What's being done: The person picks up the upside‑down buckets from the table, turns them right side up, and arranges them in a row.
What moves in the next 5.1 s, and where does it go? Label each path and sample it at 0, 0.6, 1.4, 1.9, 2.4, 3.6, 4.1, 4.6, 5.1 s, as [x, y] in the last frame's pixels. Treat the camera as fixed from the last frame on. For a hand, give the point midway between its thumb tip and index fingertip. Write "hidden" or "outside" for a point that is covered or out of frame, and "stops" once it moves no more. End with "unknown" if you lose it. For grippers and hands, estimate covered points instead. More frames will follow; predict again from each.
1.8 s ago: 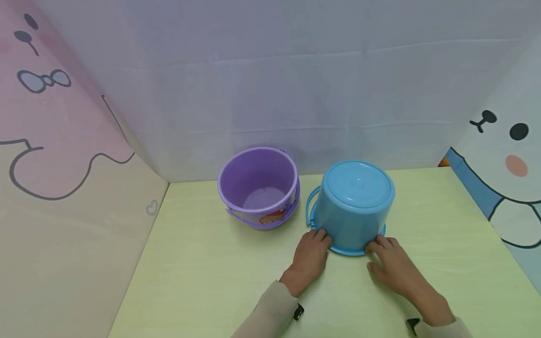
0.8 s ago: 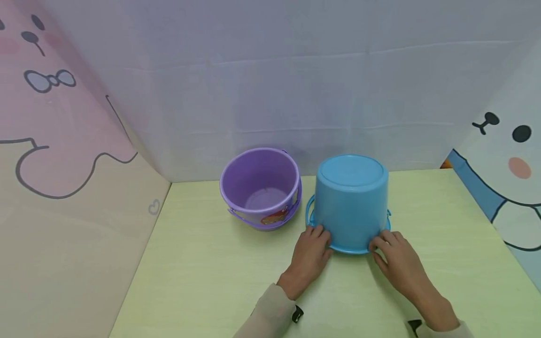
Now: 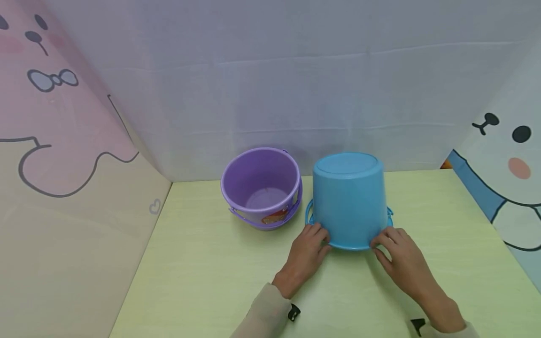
left hand: [329, 245] [326, 244] [318, 242] [316, 241] [313, 239] [313, 235] [312, 235] [312, 234] [311, 231]
right hand: [372, 251] [376, 242] [384, 231] [384, 227] [384, 224] [393, 214] [396, 216] [393, 222] [392, 223]

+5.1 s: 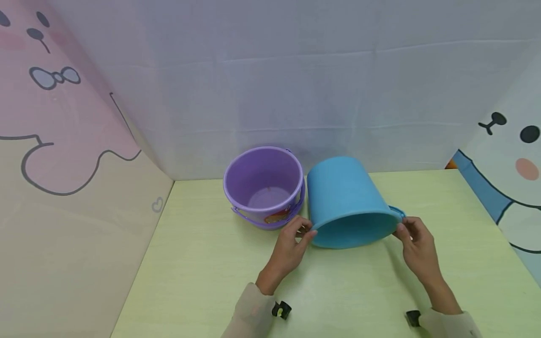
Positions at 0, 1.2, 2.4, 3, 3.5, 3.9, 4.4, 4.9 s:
blue plastic bucket: [349, 204] [350, 211] [353, 214] [355, 215] [355, 216] [357, 219] [357, 217] [357, 214]
left hand: [314, 231] [312, 228] [313, 227] [313, 226] [312, 225] [312, 221] [310, 218] [309, 214]

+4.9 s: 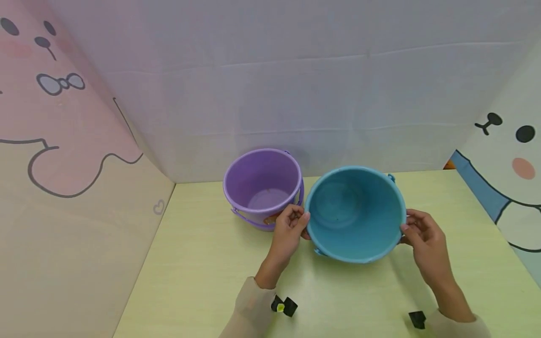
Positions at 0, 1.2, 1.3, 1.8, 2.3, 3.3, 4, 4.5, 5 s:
blue plastic bucket: [354, 214] [352, 207] [352, 206] [353, 204] [352, 200] [352, 196] stops
left hand: [307, 214] [306, 208] [307, 207] [310, 205] [310, 201] [311, 197] [311, 194] stops
right hand: [400, 218] [396, 205] [396, 203] [398, 195] [397, 190] [395, 182] [394, 178] stops

